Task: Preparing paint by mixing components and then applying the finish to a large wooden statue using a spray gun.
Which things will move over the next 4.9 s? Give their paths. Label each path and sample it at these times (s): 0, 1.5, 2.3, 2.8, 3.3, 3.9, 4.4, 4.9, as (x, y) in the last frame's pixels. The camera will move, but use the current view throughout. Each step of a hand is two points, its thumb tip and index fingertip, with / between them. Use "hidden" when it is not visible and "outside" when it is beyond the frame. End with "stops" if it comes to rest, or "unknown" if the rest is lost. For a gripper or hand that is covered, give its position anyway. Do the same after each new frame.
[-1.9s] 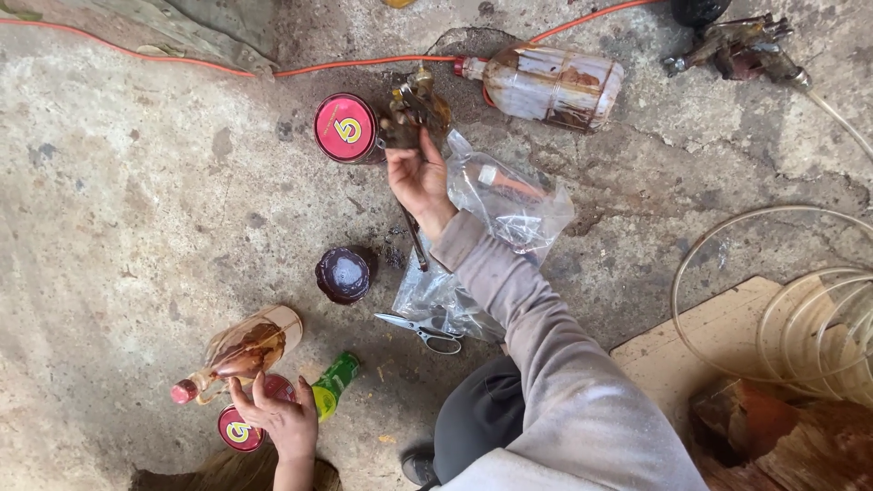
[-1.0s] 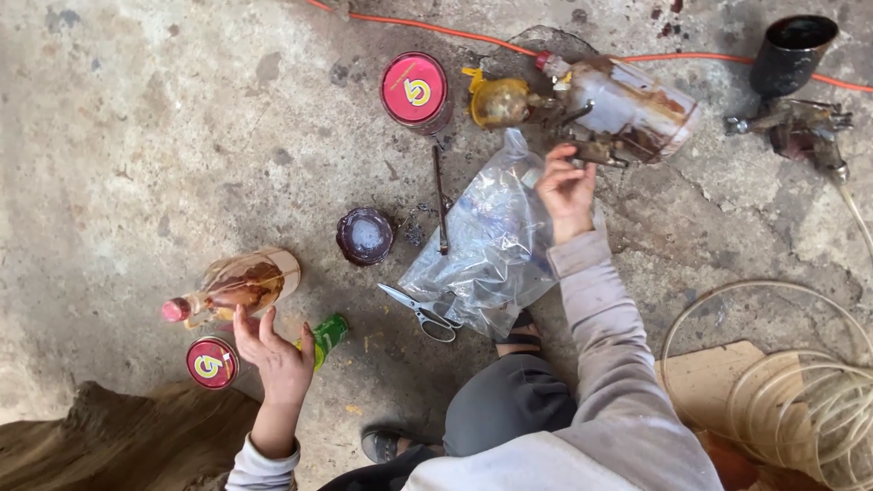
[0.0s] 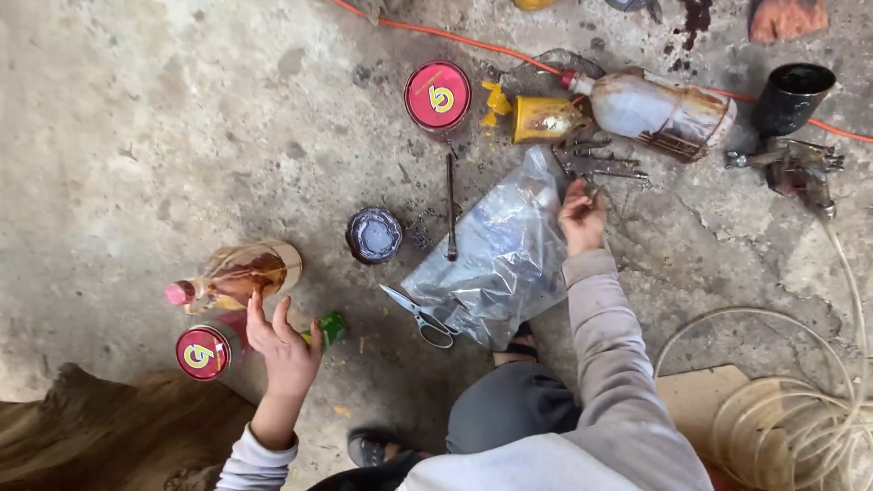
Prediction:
spray gun with yellow cup: (566, 134) (576, 219) (554, 157) (541, 165) stops
cut-off plastic paint mixing cup: (374, 235) (374, 235) (374, 235) (374, 235) (367, 229) (393, 245) (387, 252) (389, 257)
spray gun with black cup: (788, 136) (788, 136) (788, 136) (788, 136) (788, 136) (788, 136) (788, 136) (780, 194)
left hand: (317, 320)/(288, 296) (318, 320)/(294, 301) (327, 326)/(299, 303) (356, 312)/(311, 290) (352, 253)/(338, 252) (370, 262)/(369, 239) (367, 282)/(368, 236) (367, 289)/(368, 241)
right hand: (600, 187)/(584, 182) (569, 235)/(573, 219) (599, 195)/(603, 197) (538, 222)/(535, 208) (395, 227)/(401, 232) (419, 238)/(425, 245) (727, 165)/(741, 140) (774, 215)/(791, 215)

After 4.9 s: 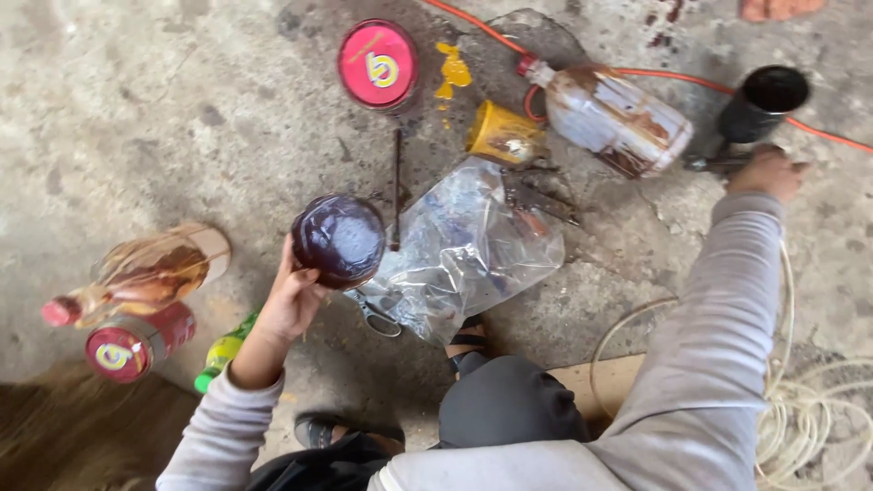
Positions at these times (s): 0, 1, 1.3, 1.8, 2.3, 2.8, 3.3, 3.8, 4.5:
cut-off plastic paint mixing cup: (338, 241) (298, 276) (285, 277) (289, 272) (293, 272) (289, 271) (284, 271) (258, 240) (239, 201)
spray gun with black cup: (753, 134) (463, 251) (411, 266) (400, 269) (400, 270) (396, 271) (397, 269) (395, 263) (427, 262)
left hand: (317, 279)/(313, 220) (290, 309)/(262, 247) (289, 307)/(253, 252) (299, 306)/(249, 250) (307, 306)/(252, 253) (309, 305)/(252, 251) (309, 305)/(252, 250) (258, 265)/(253, 229) (254, 216)/(241, 220)
right hand: (745, 156)/(762, 156) (487, 268)/(484, 269) (438, 274)/(435, 278) (424, 279)/(418, 280) (426, 278)/(417, 282) (424, 274)/(414, 278) (425, 278)/(414, 281) (424, 282)/(420, 282) (443, 288)/(442, 286)

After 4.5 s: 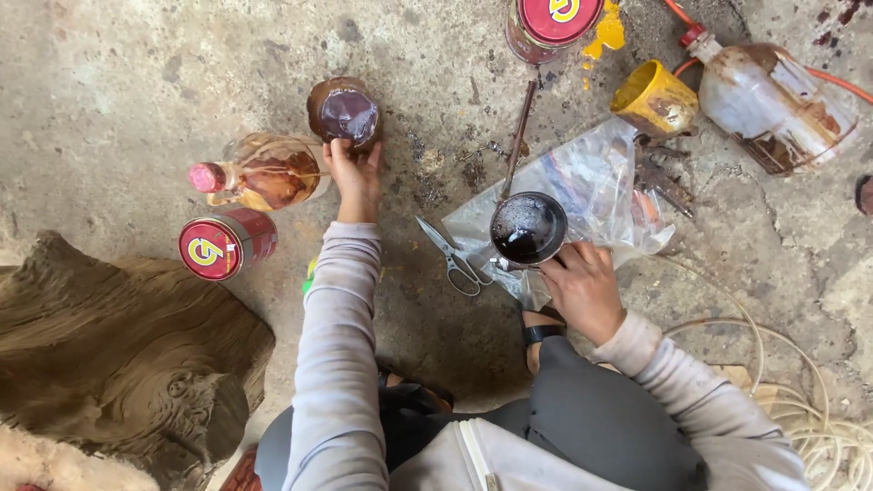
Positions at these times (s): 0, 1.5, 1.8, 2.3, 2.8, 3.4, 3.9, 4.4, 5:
spray gun with black cup: (529, 237) outside hidden outside outside outside outside hidden hidden
left hand: (346, 136)/(327, 135) outside outside outside outside outside outside unknown

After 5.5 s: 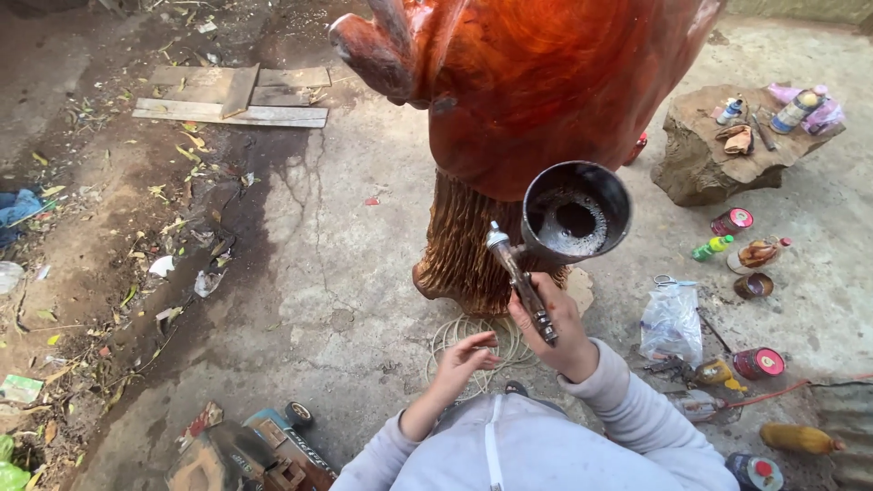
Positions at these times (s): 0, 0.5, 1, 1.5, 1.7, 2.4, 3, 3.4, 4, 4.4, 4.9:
spray gun with black cup: (548, 243) (557, 241) (550, 228) (584, 215) (592, 199) (531, 189) (503, 190) (576, 170) (539, 169) (575, 165) (493, 252)
left hand: (486, 351)/(492, 331) (517, 331)/(522, 324) (527, 329)/(528, 325) (534, 319)/(543, 290) (507, 317)/(514, 288) (488, 322)/(492, 296) (489, 330)/(493, 303) (483, 328)/(486, 304) (476, 326)/(479, 301) (481, 322)/(479, 292) (438, 278)/(434, 249)
right hand: (514, 302)/(514, 298) (503, 298)/(500, 292) (511, 295)/(510, 290) (541, 283)/(539, 278) (541, 270)/(539, 266) (496, 264)/(498, 258) (474, 264)/(478, 253) (524, 235)/(525, 230) (501, 238)/(505, 233) (512, 237)/(511, 223) (473, 320)/(474, 290)

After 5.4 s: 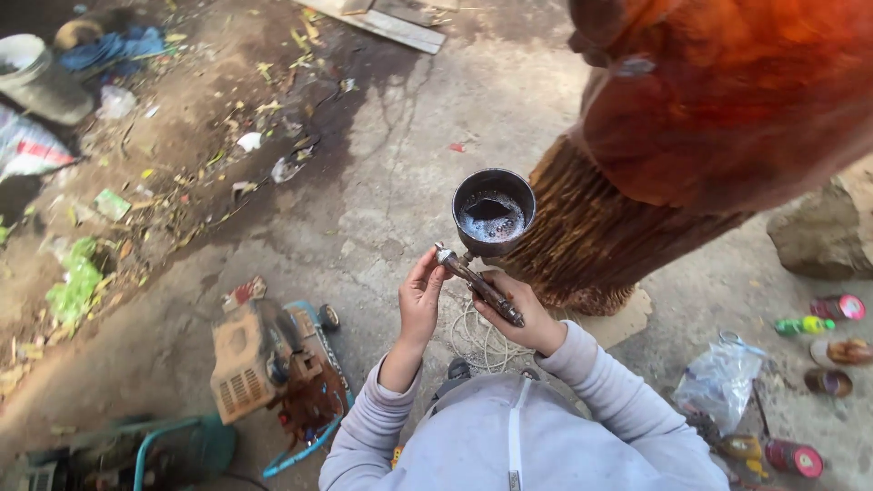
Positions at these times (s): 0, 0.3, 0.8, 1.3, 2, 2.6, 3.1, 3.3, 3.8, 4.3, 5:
spray gun with black cup: (484, 245) (479, 233) (394, 236) (383, 249) (458, 268) (675, 215) (670, 161) (753, 106) (634, 127) (661, 118) (625, 210)
left hand: (441, 270)/(436, 247) (482, 316)/(450, 275) (483, 323)/(460, 294) (464, 315)/(446, 295) (516, 374)/(519, 356) (583, 403)/(573, 321) (512, 374)/(490, 324) (507, 375)/(485, 327) (507, 379)/(487, 335) stops
right hand: (475, 303)/(477, 290) (467, 302)/(468, 282) (450, 305)/(448, 283) (432, 309)/(442, 294) (459, 343)/(456, 301) (598, 292)/(600, 287) (605, 246)/(613, 240) (640, 199)/(652, 199) (545, 208)/(556, 209) (558, 177)/(566, 171) (569, 268)/(577, 259)

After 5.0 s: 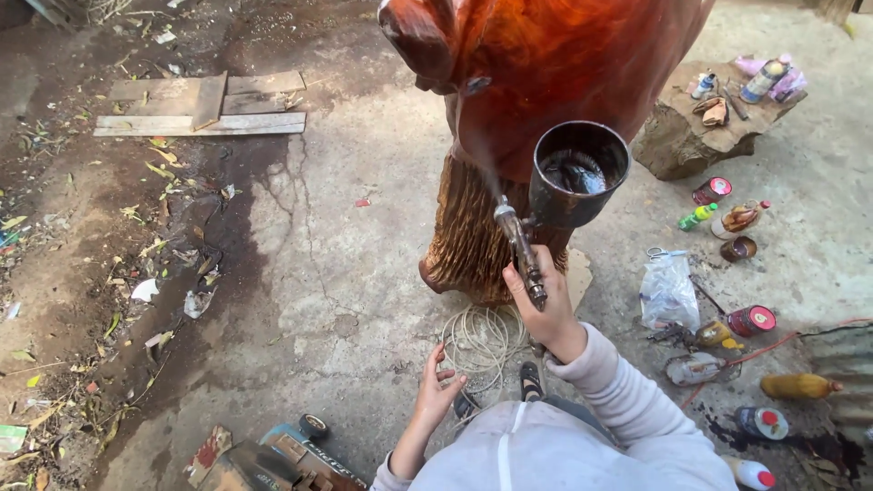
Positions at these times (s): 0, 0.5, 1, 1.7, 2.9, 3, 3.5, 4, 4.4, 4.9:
spray gun with black cup: (552, 207) (537, 209) (530, 210) (573, 239) (657, 166) (698, 159) (622, 187) (764, 116) (627, 134) (792, 17)
right hand: (508, 272)/(514, 262) (482, 263)/(491, 257) (471, 246)/(478, 243) (516, 268)/(526, 264) (598, 239)/(599, 234) (627, 228)/(629, 217) (587, 253)/(587, 247) (669, 188)/(674, 176) (594, 219)/(595, 214) (695, 109)/(717, 48)

